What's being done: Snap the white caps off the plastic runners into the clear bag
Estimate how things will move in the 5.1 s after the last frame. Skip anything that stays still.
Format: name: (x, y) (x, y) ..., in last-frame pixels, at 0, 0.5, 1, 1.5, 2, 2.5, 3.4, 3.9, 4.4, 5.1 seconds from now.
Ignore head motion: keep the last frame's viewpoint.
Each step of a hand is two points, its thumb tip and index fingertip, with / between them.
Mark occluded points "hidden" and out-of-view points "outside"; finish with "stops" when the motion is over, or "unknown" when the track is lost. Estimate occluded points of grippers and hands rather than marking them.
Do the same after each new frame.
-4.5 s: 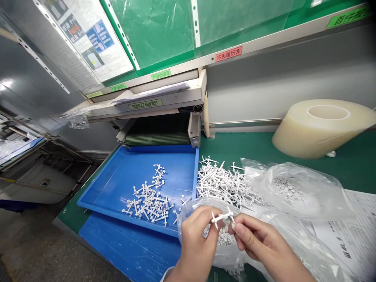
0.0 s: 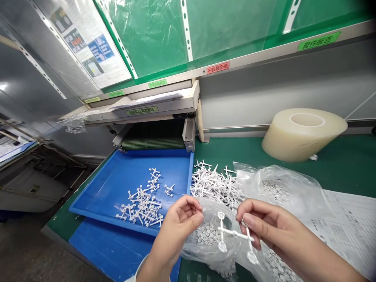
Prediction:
white plastic runner: (236, 233) (235, 247) (235, 254) (237, 265) (227, 239) (224, 230) (215, 265) outside (210, 263) (212, 250)
small white cap: hidden hidden hidden hidden hidden hidden (237, 231) (238, 221) hidden hidden
left hand: (209, 215)/(204, 213) (247, 253)/(247, 252) (245, 257)/(246, 258) (239, 256)/(250, 261) (233, 240)/(235, 245) (227, 233)/(228, 236) (209, 269)/(219, 270) outside (213, 265)/(214, 272) (218, 248)/(215, 253)
right hand: (235, 212)/(237, 227) (241, 218)/(237, 231) (241, 219)/(253, 256) (238, 235)/(252, 258) (249, 227)/(246, 239) unknown

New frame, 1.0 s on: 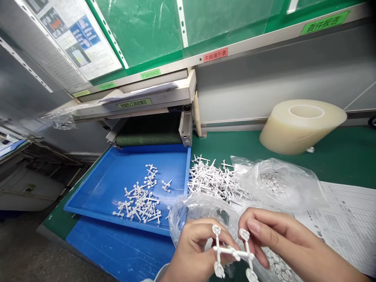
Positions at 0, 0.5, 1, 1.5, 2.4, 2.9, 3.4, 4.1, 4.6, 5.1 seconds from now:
white plastic runner: (233, 252) (235, 264) (225, 236) (221, 226) (213, 259) (217, 276) (207, 259) (209, 248) (212, 253) (208, 237)
small white cap: hidden hidden hidden hidden (235, 227) (236, 218) hidden hidden hidden hidden
small white cap: hidden hidden hidden hidden hidden hidden hidden (221, 267) (226, 273) (221, 248)
left hand: (243, 256)/(244, 256) (237, 254)/(248, 259) (231, 237)/(233, 242) (225, 229)/(225, 232) (206, 263)/(216, 264) outside/(217, 281) (210, 261)/(211, 267) (215, 245)/(212, 250) (218, 253)/(214, 257) (209, 235)/(208, 246)
right hand: (240, 217)/(252, 253) (236, 234)/(251, 256) (247, 224)/(244, 235) unknown

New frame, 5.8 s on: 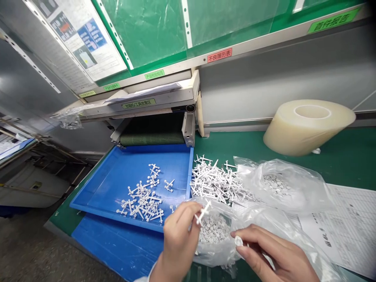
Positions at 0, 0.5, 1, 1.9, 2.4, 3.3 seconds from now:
white plastic runner: (169, 185) (169, 185) (169, 185) (243, 244) (238, 244) (232, 231)
left hand: (196, 214)/(206, 214) (193, 171)/(195, 162) (171, 185)/(171, 182) (247, 245)/(251, 244) (246, 247)/(250, 251) (237, 233)/(239, 237)

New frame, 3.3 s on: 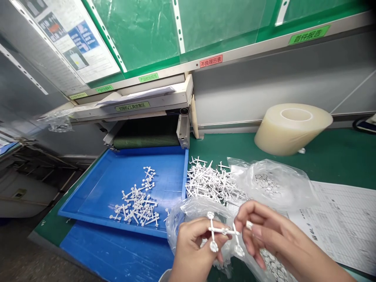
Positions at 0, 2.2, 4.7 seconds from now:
white plastic runner: (224, 231) (238, 254) hidden
left hand: (229, 233)/(232, 236) (236, 251)/(242, 252) (151, 162)/(149, 159)
right hand: (242, 225)/(241, 235) (243, 234)/(244, 244) (204, 242)/(205, 240)

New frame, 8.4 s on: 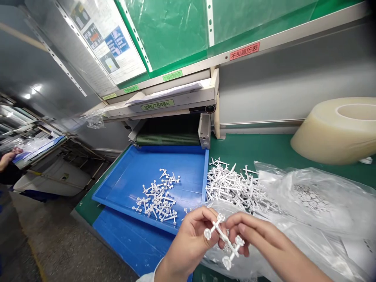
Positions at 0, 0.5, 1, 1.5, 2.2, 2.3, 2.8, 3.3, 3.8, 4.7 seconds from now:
white plastic runner: (224, 238) (238, 271) (239, 265) (234, 234) (229, 225) (231, 233) (250, 256) (218, 232) (222, 235) (228, 224)
left hand: (220, 232)/(219, 232) (233, 257)/(226, 262) (236, 254)/(230, 255) (230, 236)/(222, 230) (229, 228)/(220, 223) (227, 230)/(220, 232) (243, 265)/(255, 263) (217, 233)/(209, 234) (220, 236)/(211, 234) (224, 227)/(218, 233)
right hand: (231, 226)/(225, 238) (253, 240)/(248, 255) (246, 243)/(247, 252) unknown

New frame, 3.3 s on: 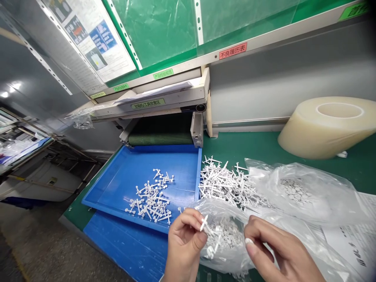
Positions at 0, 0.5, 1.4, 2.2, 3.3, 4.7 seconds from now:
white plastic runner: (209, 230) (213, 233) (218, 221) (218, 216) (210, 183) hidden
small white cap: hidden hidden hidden (229, 228) (252, 226) (257, 228)
left hand: (207, 232)/(200, 233) (211, 234)/(202, 232) (215, 225)/(209, 231) (211, 224)/(219, 231) (212, 179)/(221, 182) (255, 230)/(265, 236)
right hand: (241, 234)/(253, 258) (224, 220)/(220, 234) (236, 218)/(238, 230) (228, 230)/(234, 246) (250, 219)/(239, 233) (249, 221)/(257, 252)

